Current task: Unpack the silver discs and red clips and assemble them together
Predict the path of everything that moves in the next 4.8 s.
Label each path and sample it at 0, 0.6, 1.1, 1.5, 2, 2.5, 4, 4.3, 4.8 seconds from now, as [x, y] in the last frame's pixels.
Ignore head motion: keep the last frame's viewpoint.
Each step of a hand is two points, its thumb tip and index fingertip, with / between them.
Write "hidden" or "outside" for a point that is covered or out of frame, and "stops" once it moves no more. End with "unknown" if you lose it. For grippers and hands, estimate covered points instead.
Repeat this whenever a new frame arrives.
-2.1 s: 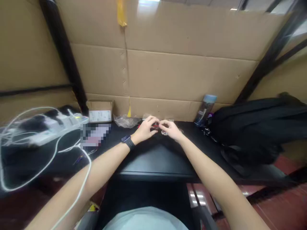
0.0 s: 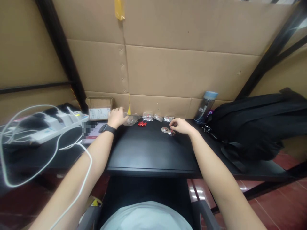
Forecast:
small clear plastic bag: [130, 120] [129, 121] [128, 119] [125, 113] [124, 113] hidden [131, 136] [145, 138] [147, 139]
left hand: [128, 116]/[124, 110] [124, 117]/[122, 112] [123, 111]/[123, 108] [117, 106]/[117, 102] [116, 106]/[117, 105] unknown

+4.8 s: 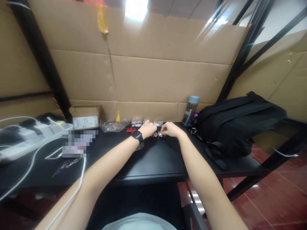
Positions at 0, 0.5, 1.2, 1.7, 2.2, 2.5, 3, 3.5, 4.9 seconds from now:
silver disc with red clip: [162, 134] [148, 123] [147, 123] [146, 126] [146, 126] [145, 127] stops
silver disc with red clip: [155, 134] [143, 123] [145, 124] [146, 125] [145, 126] [145, 127] stops
left hand: [155, 133]/[154, 134] [143, 122]/[143, 124] [147, 123]/[148, 127] [146, 125]/[147, 128] [144, 125]/[146, 129] [145, 126]/[146, 130] [147, 129]/[148, 132] [145, 131]/[147, 127] [145, 131]/[144, 122]
right hand: [164, 133]/[162, 134] [152, 122]/[151, 123] [148, 123]/[148, 123] [146, 126]/[145, 120] [144, 133]/[144, 123] [145, 133]/[144, 123] [146, 133]/[145, 125] [147, 127]/[149, 126] [147, 133]/[142, 124]

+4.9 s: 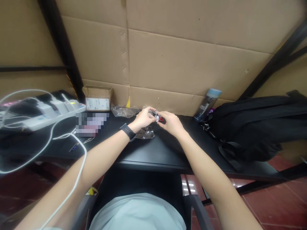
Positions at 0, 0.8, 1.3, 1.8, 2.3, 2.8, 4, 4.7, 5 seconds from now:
silver disc with red clip: [158, 118] [155, 128] [152, 130] [152, 131] [151, 132] [152, 132] [152, 133] [151, 130] [152, 129]
silver disc with red clip: [157, 118] [154, 128] [151, 130] [151, 131] [151, 133] [151, 133] [152, 134] [150, 130] [151, 129]
left hand: [157, 120]/[156, 111] [143, 131]/[149, 129] [144, 132]/[146, 130] [144, 131]/[147, 130] [142, 133]/[146, 131] [142, 132]/[145, 132] [143, 133]/[148, 132] [147, 128]/[147, 128] [148, 128]/[149, 128]
right hand: [159, 122]/[155, 113] [157, 133]/[152, 124] [153, 136]/[151, 128] [153, 136]/[151, 130] [153, 137]/[151, 131] [154, 138]/[151, 133] [155, 137]/[151, 133] [152, 133]/[150, 127] [151, 134]/[150, 127]

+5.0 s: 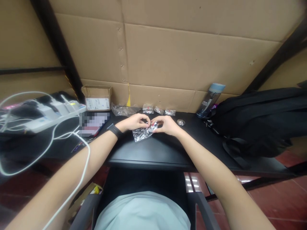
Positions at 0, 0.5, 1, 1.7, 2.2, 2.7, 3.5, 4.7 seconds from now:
small clear plastic bag: [143, 134] [145, 133] [145, 133] [153, 122] [158, 122] [155, 124] [155, 129] [154, 130]
left hand: [149, 127]/[150, 126] [152, 126]/[151, 120] [152, 127]/[152, 119] [152, 117]/[149, 113] [154, 123]/[154, 117] [153, 122]/[152, 120] [151, 135]/[156, 125] [149, 133]/[152, 133]
right hand: [152, 132]/[151, 125] [153, 126]/[151, 124] [153, 128]/[153, 121] [159, 118]/[159, 111] [161, 115]/[162, 110] [159, 123]/[159, 115] [161, 127]/[159, 126] [157, 136]/[155, 135]

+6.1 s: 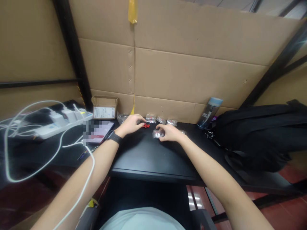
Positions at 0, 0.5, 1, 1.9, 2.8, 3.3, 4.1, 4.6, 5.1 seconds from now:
small clear plastic bag: [157, 134] [160, 119] [166, 121] [166, 121] [166, 121] [166, 121] [166, 121] [166, 121] hidden
shiny silver disc: [184, 132] [184, 132] [184, 132] [183, 133] [159, 137] [158, 140] [159, 139] [161, 133] [161, 130]
small red clip: hidden hidden hidden hidden hidden hidden [142, 125] [148, 125] [159, 129]
left hand: [145, 123]/[146, 123] [136, 118]/[138, 117] [146, 128]/[148, 126] [152, 142]/[156, 138] [141, 128]/[143, 123] [142, 129]/[142, 126] [139, 125]/[142, 122] [147, 125]/[150, 124] [157, 131]/[159, 130]
right hand: [161, 138]/[156, 129] [162, 121]/[161, 118] [177, 126]/[174, 124] [182, 136]/[180, 132] [159, 141]/[158, 137] [159, 144]/[157, 139] [159, 143]/[158, 138] [161, 137]/[159, 132] [163, 134]/[162, 124]

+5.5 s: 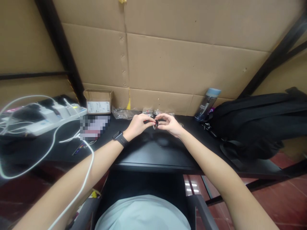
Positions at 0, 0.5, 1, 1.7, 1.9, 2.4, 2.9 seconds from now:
left hand: [154, 123]/[155, 123] [155, 123]/[155, 124] [155, 122]/[155, 124] [154, 119]/[153, 119] [155, 122]/[152, 113] [155, 126]/[153, 117] [155, 128]/[156, 120]
right hand: [158, 128]/[157, 118] [159, 129]/[158, 118] [157, 128]/[158, 119] [155, 126]/[156, 118] [156, 127]/[155, 119] [156, 123]/[155, 121] [154, 123]/[155, 124]

